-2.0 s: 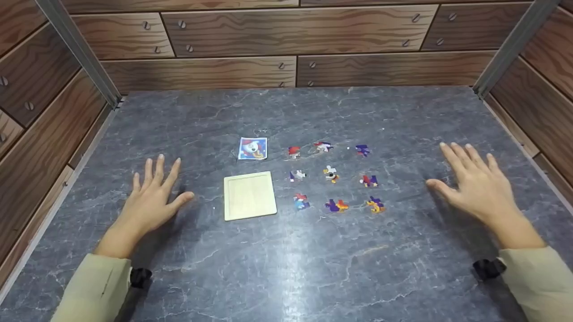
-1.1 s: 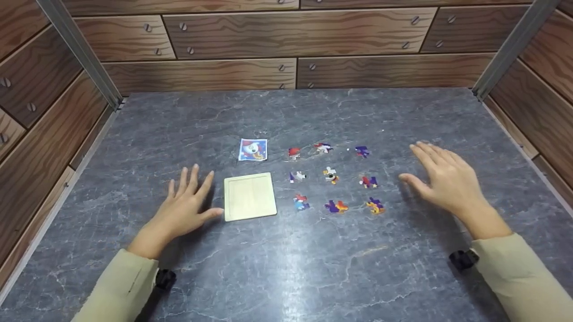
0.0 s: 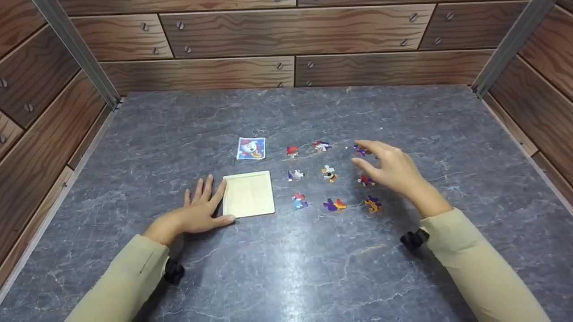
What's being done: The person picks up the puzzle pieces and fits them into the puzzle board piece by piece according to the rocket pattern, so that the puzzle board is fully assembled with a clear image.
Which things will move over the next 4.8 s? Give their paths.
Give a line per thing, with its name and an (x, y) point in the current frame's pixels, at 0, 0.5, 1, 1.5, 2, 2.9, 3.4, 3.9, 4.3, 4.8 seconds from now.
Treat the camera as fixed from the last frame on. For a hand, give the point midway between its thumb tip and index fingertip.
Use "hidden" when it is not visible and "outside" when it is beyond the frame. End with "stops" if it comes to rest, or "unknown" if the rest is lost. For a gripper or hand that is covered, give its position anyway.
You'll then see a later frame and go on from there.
red puzzle piece: (292, 151) (292, 151) (292, 151) (292, 151) (292, 151) (293, 153) (295, 150) (291, 152) (283, 159) (259, 174)
right hand: (360, 156) (338, 156) (322, 156) (307, 151) (303, 152) (305, 161) (306, 158) (303, 160) (296, 166) (274, 181)

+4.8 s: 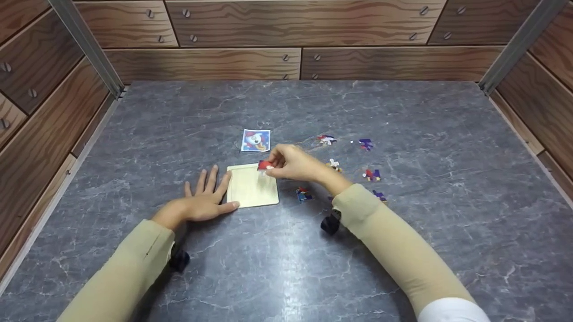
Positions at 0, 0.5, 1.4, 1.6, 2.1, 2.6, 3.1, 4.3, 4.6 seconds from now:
red puzzle piece: (264, 165) (246, 176) (241, 177) (238, 176) stops
right hand: (278, 173) (260, 182) (256, 181) (253, 180) (252, 178) (256, 175) (275, 164) (317, 149) (327, 146)

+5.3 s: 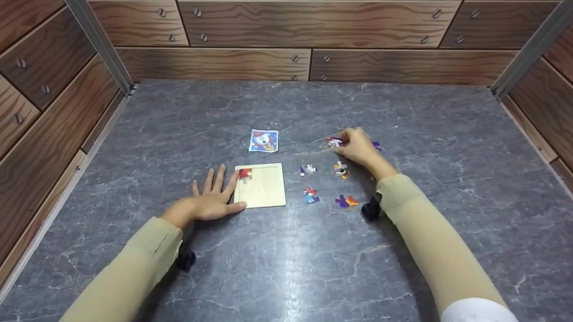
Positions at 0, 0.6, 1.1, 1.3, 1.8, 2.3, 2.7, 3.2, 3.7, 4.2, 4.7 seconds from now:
red, white and purple puzzle piece: (334, 142) (334, 142) (334, 141) (334, 142) (333, 141) (324, 141) (312, 145) (293, 151) (272, 157) (260, 168) (258, 173)
right hand: (344, 150) (343, 150) (343, 152) (343, 152) (343, 150) (333, 150) (321, 154) (302, 160) (284, 166) (272, 176) (271, 179)

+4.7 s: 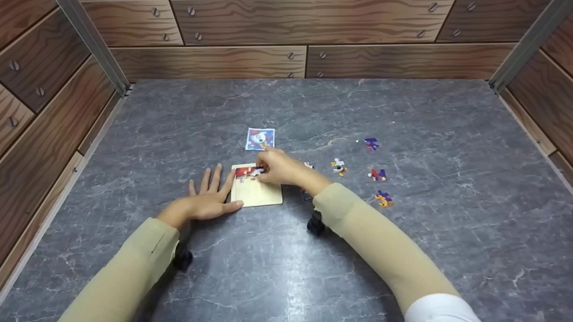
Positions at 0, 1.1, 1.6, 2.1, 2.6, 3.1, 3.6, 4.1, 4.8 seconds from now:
right hand: (268, 177) (265, 178) (265, 180) (267, 182) (281, 170) (309, 161) (347, 154) (378, 153) (378, 149)

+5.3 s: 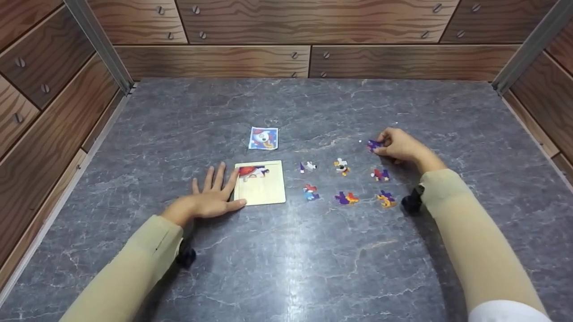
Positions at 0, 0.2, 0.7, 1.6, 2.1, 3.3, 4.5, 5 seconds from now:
purple puzzle piece: (374, 145) (376, 146) (377, 144) (358, 145) (333, 146) (278, 163) (270, 171) (271, 170)
right hand: (382, 153) (383, 154) (387, 153) (366, 154) (343, 155) (290, 169) (281, 175) (283, 169)

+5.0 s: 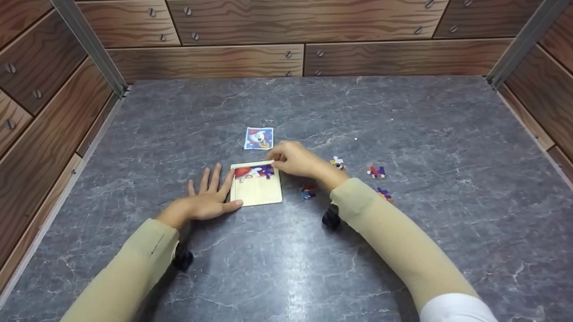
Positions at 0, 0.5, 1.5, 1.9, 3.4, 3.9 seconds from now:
white and purple puzzle piece: (303, 166) (303, 166) (304, 166) (304, 166) (292, 169) (275, 176)
right hand: (280, 169) (302, 162) (313, 172) (314, 172) (302, 174) (285, 182)

